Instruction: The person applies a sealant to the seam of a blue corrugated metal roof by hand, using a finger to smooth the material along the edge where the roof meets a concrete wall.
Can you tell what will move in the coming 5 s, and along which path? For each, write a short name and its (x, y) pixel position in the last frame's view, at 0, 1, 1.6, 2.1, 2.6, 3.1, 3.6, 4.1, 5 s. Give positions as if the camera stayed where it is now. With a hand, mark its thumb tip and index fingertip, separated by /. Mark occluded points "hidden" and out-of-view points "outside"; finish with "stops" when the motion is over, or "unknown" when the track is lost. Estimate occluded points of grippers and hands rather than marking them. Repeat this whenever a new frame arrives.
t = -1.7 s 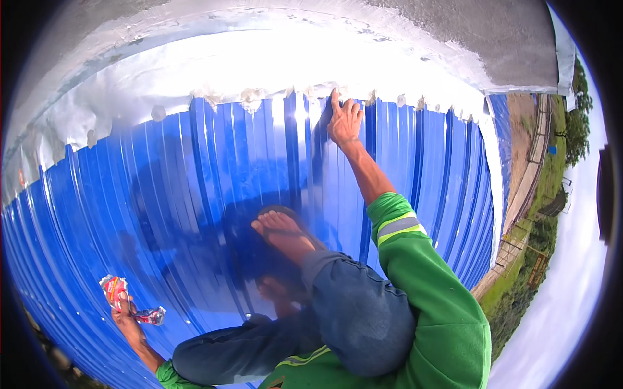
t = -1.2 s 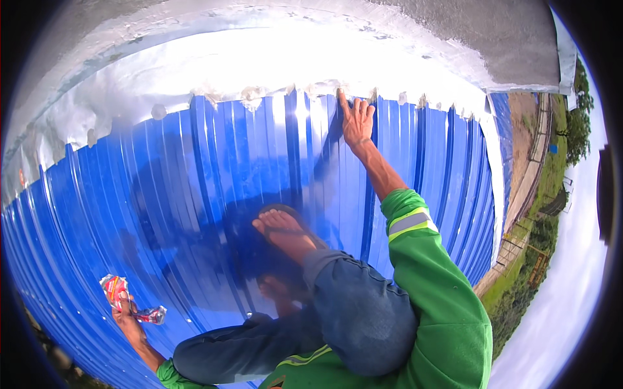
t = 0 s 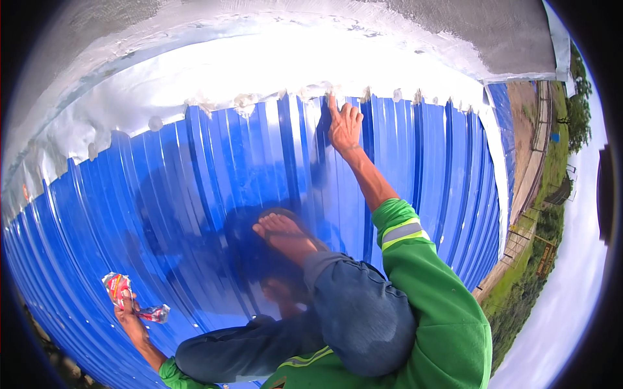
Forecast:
red and silver sealant pouch: (122, 294) (137, 283) (139, 221) (281, 144) (383, 122) (465, 132) (461, 112) (463, 126) (351, 99)
left hand: (125, 293)/(127, 293) (143, 283)/(139, 262) (144, 220)/(158, 212) (295, 145)/(305, 149) (401, 127)/(384, 127) (478, 140)/(463, 136) (468, 117)/(458, 114) (465, 131)/(465, 127) (362, 95)/(347, 89)
right hand: (338, 119)/(332, 95) (353, 193)/(354, 167) (373, 220)/(374, 192) (418, 305)/(429, 295) (486, 188)/(492, 166) (491, 179)/(492, 151) (476, 145)/(474, 122) (479, 157)/(474, 138) (431, 125)/(432, 112)

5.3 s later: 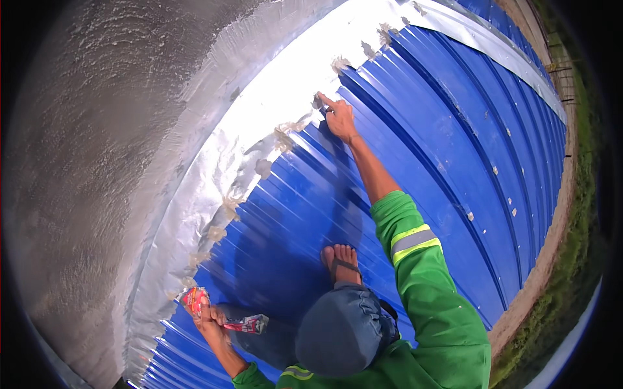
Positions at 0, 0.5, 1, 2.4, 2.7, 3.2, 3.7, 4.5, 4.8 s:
red and silver sealant pouch: (201, 305) (208, 295) (207, 300) (212, 299) stops
left hand: (201, 298)/(198, 294) (211, 289)/(206, 285) (209, 293)/(210, 290) (216, 293)/(218, 292) stops

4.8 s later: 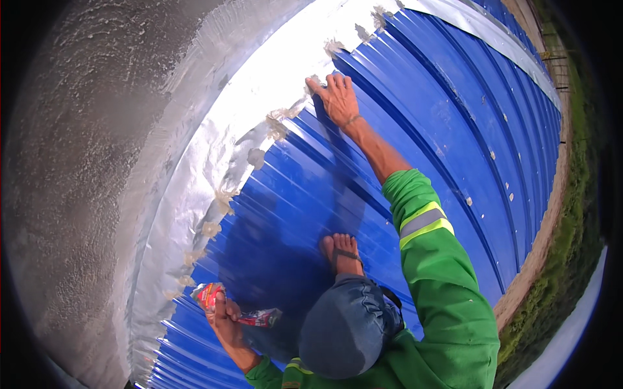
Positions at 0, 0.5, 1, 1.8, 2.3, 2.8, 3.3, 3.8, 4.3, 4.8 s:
red and silver sealant pouch: (212, 301) (214, 298) (214, 299) (213, 297) (214, 300) (216, 296) (220, 295) (244, 247) (246, 257) (249, 258)
left hand: (217, 294)/(218, 290) (218, 291)/(221, 287) (218, 293)/(220, 287) (217, 291)/(219, 286) (217, 294)/(219, 288) (219, 291)/(222, 285) (225, 289)/(228, 289) (245, 249)/(246, 239) (253, 251)/(250, 242) (256, 250)/(252, 245)
right hand: (326, 92)/(311, 80) (334, 106)/(320, 86) (323, 110)/(317, 85) (318, 105)/(309, 87) (330, 113)/(318, 91) (326, 115)/(319, 90) (319, 120)/(314, 95) (316, 211)/(279, 193) (302, 245)/(272, 232) (301, 257)/(269, 245)

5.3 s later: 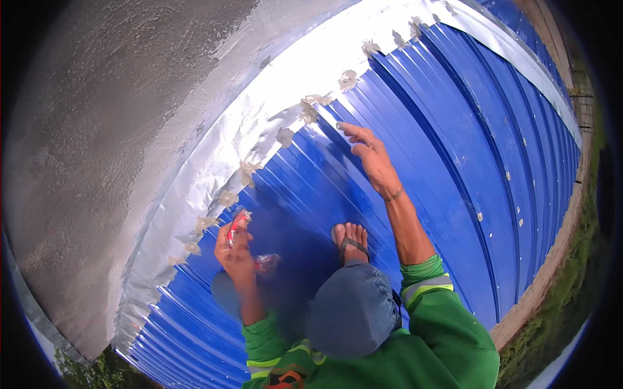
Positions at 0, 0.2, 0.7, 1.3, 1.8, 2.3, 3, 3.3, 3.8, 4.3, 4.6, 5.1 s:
red and silver sealant pouch: (237, 229) (239, 240) (236, 249) (238, 253) (235, 255) (232, 256) (234, 260) (233, 260) (234, 261) (233, 261) (239, 257) (272, 213)
left hand: (244, 222)/(244, 219) (244, 232)/(243, 228) (242, 241)/(241, 238) (241, 246)/(241, 244) (239, 247)/(239, 245) (237, 249)/(237, 247) (239, 253)/(240, 249) (238, 254)/(240, 251) (239, 255)/(241, 251) (239, 255)/(240, 251) (245, 249)/(246, 245) (279, 206)/(278, 200)
right hand: (355, 152)/(340, 131) (358, 113)/(357, 94) (347, 114)/(346, 92) (377, 99)/(354, 84) (369, 102)/(353, 86) (381, 91)/(363, 74) (375, 91)/(360, 73) (378, 93)/(366, 76) (363, 92)/(369, 78) (360, 89)/(362, 71) (381, 95)/(389, 67) (342, 204)/(323, 173)

